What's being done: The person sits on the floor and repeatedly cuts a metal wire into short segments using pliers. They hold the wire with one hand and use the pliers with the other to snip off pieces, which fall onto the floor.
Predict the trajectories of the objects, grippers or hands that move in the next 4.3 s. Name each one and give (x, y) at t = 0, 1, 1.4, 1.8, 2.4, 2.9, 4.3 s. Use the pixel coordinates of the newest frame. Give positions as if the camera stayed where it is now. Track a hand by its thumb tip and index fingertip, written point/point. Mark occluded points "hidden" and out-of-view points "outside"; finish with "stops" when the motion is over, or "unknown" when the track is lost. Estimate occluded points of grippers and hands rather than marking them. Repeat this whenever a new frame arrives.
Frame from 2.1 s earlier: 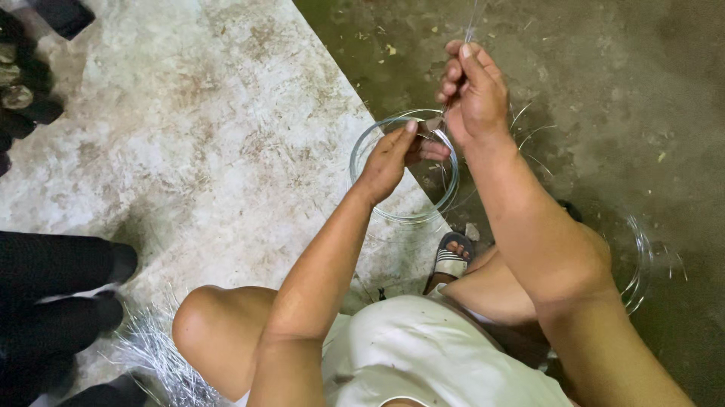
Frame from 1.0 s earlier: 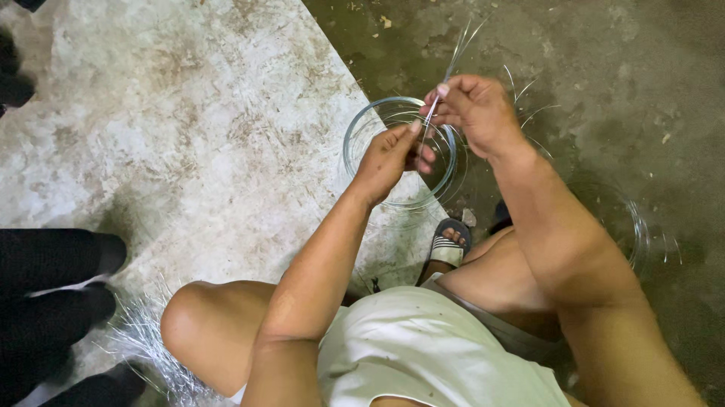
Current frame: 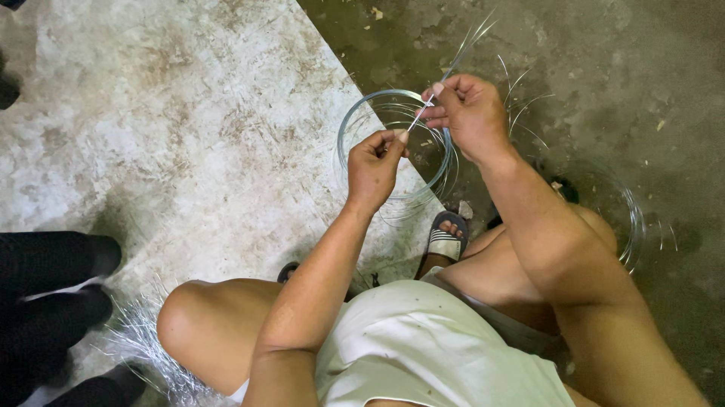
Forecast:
long silver wire strands: (416, 119) (400, 119) (407, 128) (415, 131) (421, 128) (417, 118) (428, 128)
cutting pliers with wrapped handles: (557, 188) (557, 188) (557, 188) (557, 188) (561, 184) (468, 147) (462, 142)
left hand: (405, 136)/(407, 138) (396, 128)/(399, 128) (404, 133)/(408, 134) (412, 135)/(415, 138) (417, 133)/(421, 135) (415, 122)/(418, 122) (427, 130)/(429, 138)
right hand: (437, 84)/(431, 93) (417, 139)/(411, 139) (413, 168)/(414, 165) (578, 156)/(586, 153) (558, 202)/(568, 192) (478, 178)/(487, 181) (469, 169)/(476, 165)

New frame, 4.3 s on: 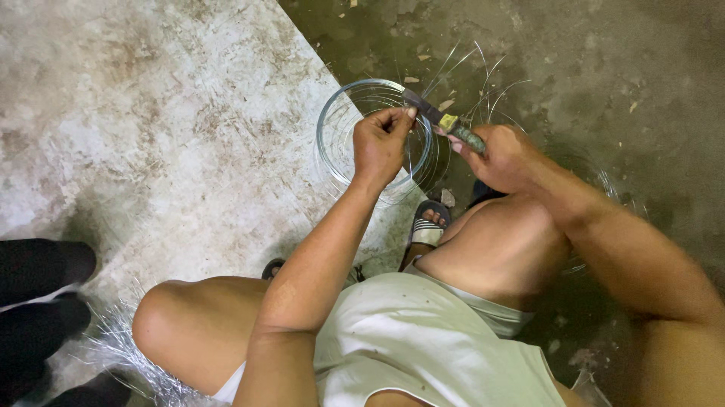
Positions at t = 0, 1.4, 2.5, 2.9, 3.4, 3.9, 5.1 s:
long silver wire strands: (412, 110) (421, 121) (418, 155) (403, 137) (390, 143) (396, 141) (395, 131)
cutting pliers with wrapped handles: (447, 122) (523, 174) (522, 174) (521, 175) (521, 175) (521, 175) hidden
bunch of short wire pieces: hidden hidden (431, 95) (502, 85) (554, 85) (514, 88) (518, 88)
left hand: (412, 112)/(414, 120) (418, 125)/(420, 127) (433, 161)/(430, 158) (408, 141)/(409, 143) (395, 144)/(397, 152) (400, 142)/(402, 149) (392, 131)/(389, 125)
right hand: (456, 150)/(462, 146) (533, 161)/(545, 155) (435, 134)/(422, 136) (501, 95)/(492, 95) (544, 107)/(545, 110) (497, 112)/(504, 120) (407, 135)/(406, 130)

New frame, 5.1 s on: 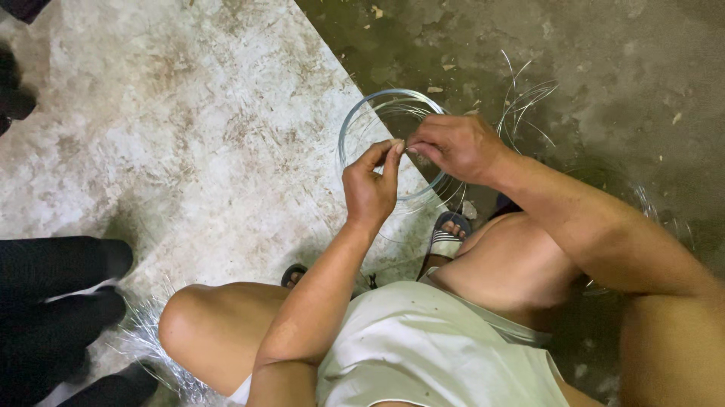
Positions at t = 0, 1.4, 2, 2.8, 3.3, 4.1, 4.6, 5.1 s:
long silver wire strands: (404, 147) (389, 116) (430, 113) (400, 87) (429, 109) (436, 117) (432, 129) (425, 145)
left hand: (401, 147)/(399, 142) (386, 62)/(394, 63) (419, 136)/(437, 133) (401, 93)/(417, 88) (404, 109)/(433, 119) (425, 136)/(430, 138) (425, 140)/(426, 141) (421, 150)/(421, 150)
right hand: (417, 152)/(416, 146) (391, 155)/(386, 157) (442, 67)/(434, 68) (405, 126)/(403, 130) (437, 90)/(429, 97) (452, 84)/(443, 89) (458, 99)/(449, 105) (552, 92)/(543, 92)

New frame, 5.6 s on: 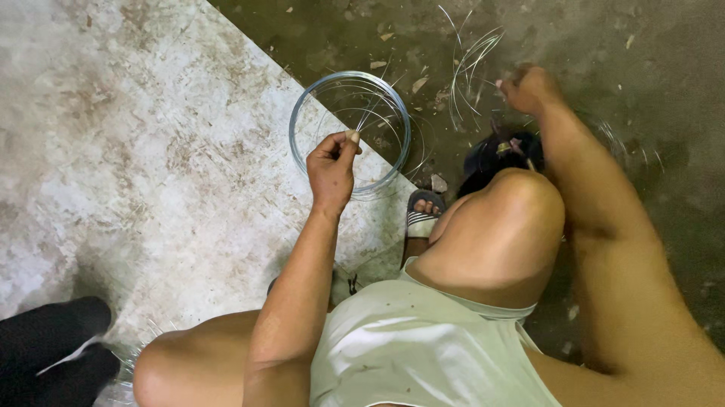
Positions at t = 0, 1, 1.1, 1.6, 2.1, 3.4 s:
long silver wire strands: (358, 129) (349, 118) (347, 116) (353, 120) stops
cutting pliers with wrapped handles: (505, 146) (453, 104) (423, 115) (390, 124) (387, 127) (479, 128)
left hand: (356, 138)/(358, 136) (349, 125)/(352, 124) (346, 121)/(351, 123) (352, 123)/(358, 128) (356, 126)/(362, 135) (357, 128)/(361, 131)
right hand: (501, 84)/(516, 80) (473, 136)/(478, 142) (448, 145)/(451, 149) (408, 153)/(432, 150) (405, 153)/(414, 144) (496, 155)/(495, 156)

